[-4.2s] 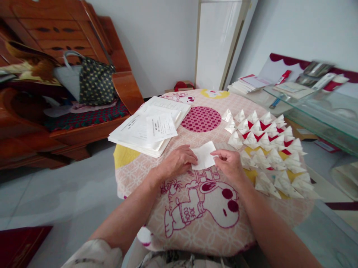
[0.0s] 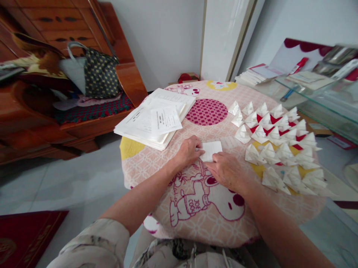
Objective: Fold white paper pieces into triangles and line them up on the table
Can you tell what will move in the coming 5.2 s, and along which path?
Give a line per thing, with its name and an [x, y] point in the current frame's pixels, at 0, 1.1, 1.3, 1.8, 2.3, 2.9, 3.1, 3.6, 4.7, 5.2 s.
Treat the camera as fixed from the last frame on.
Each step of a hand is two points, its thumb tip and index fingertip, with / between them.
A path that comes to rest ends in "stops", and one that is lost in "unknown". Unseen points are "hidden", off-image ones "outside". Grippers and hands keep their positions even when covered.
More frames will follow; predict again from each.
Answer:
left hand: [202, 151]/[200, 152] [200, 149]/[200, 150] [199, 149]/[199, 150] [199, 148]/[199, 150] [200, 164]/[204, 160] [198, 155]/[197, 143] [197, 154]/[199, 139] [194, 153]/[204, 153] [200, 163]/[207, 162] [201, 167]/[209, 167]
right hand: [210, 167]/[211, 171] [207, 168]/[208, 173] [207, 169]/[208, 173] [207, 168]/[211, 174] [208, 168]/[208, 173] [207, 169]/[210, 174] [208, 169]/[210, 174] [207, 168]/[207, 172] [216, 164]/[205, 162] [220, 156]/[216, 157]

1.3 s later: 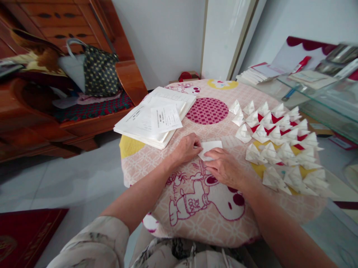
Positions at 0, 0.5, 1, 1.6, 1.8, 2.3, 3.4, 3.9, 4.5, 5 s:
left hand: [199, 148]/[199, 150] [199, 148]/[199, 149] [200, 164]/[204, 160] [198, 154]/[197, 142] [197, 153]/[199, 138] [194, 153]/[205, 152] [200, 162]/[207, 161] [201, 166]/[209, 166] [201, 167]/[208, 169] [201, 166]/[212, 165]
right hand: [207, 168]/[208, 173] [207, 168]/[211, 174] [208, 168]/[208, 173] [207, 168]/[210, 173] [208, 168]/[210, 173] [207, 168]/[207, 171] [217, 164]/[205, 161] [220, 155]/[216, 156] [211, 149]/[209, 153] [210, 149]/[209, 153]

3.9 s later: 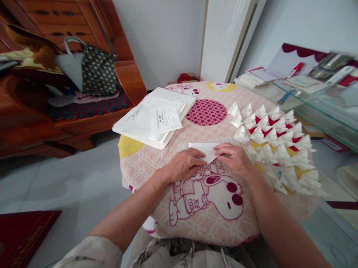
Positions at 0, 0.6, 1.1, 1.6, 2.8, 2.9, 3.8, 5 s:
right hand: [219, 156]/[215, 157] [210, 149]/[209, 153] [210, 149]/[209, 153] [210, 149]/[209, 153] [210, 148]/[210, 153] [210, 148]/[209, 153] [210, 148]/[210, 153] [213, 154]/[213, 150]

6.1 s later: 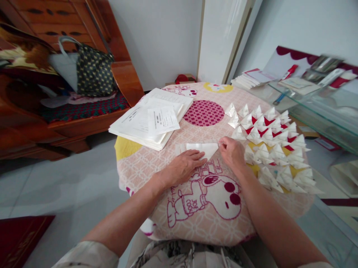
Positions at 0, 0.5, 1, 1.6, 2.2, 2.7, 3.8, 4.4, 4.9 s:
right hand: [221, 144]/[218, 143] [210, 146]/[206, 144] [212, 145]/[207, 146] [206, 145]/[205, 148] [209, 152]/[206, 157] [208, 154]/[206, 158] [225, 148]/[220, 152] [207, 148]/[207, 150] [221, 147]/[219, 147]

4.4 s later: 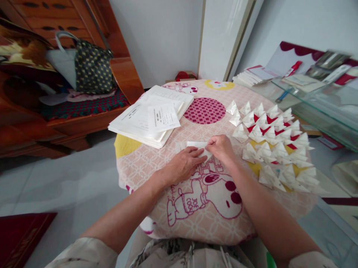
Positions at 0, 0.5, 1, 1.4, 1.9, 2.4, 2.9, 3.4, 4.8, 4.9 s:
left hand: [198, 163]/[208, 159] [198, 164]/[207, 159] [199, 165]/[207, 161] [200, 166]/[207, 161] [200, 165]/[207, 160] [199, 163]/[204, 164] [184, 140]/[190, 139] [182, 132]/[192, 137] [199, 159]/[202, 158] [199, 158]/[201, 159]
right hand: [208, 147]/[208, 149] [222, 145]/[220, 146] [205, 147]/[206, 149] [201, 147]/[203, 149] [193, 148]/[195, 148] [204, 145]/[202, 148] [208, 153]/[203, 154] [212, 146]/[211, 147] [207, 163]/[205, 162] [207, 162]/[206, 162]

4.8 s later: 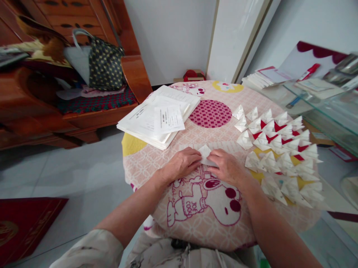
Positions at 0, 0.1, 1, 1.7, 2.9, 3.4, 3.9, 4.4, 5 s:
left hand: [201, 163]/[204, 162] [202, 162]/[203, 163] [193, 153]/[190, 156] [193, 153]/[190, 156] [197, 162]/[207, 159] [199, 163]/[208, 160] [197, 161]/[205, 160] [198, 159]/[203, 159] [192, 155]/[199, 150]
right hand: [208, 167]/[207, 166] [209, 166]/[208, 166] [217, 157]/[218, 162] [217, 157]/[219, 161] [221, 157]/[221, 159] [213, 156]/[210, 157] [214, 158]/[211, 154] [221, 153]/[217, 151] [209, 156]/[209, 156]

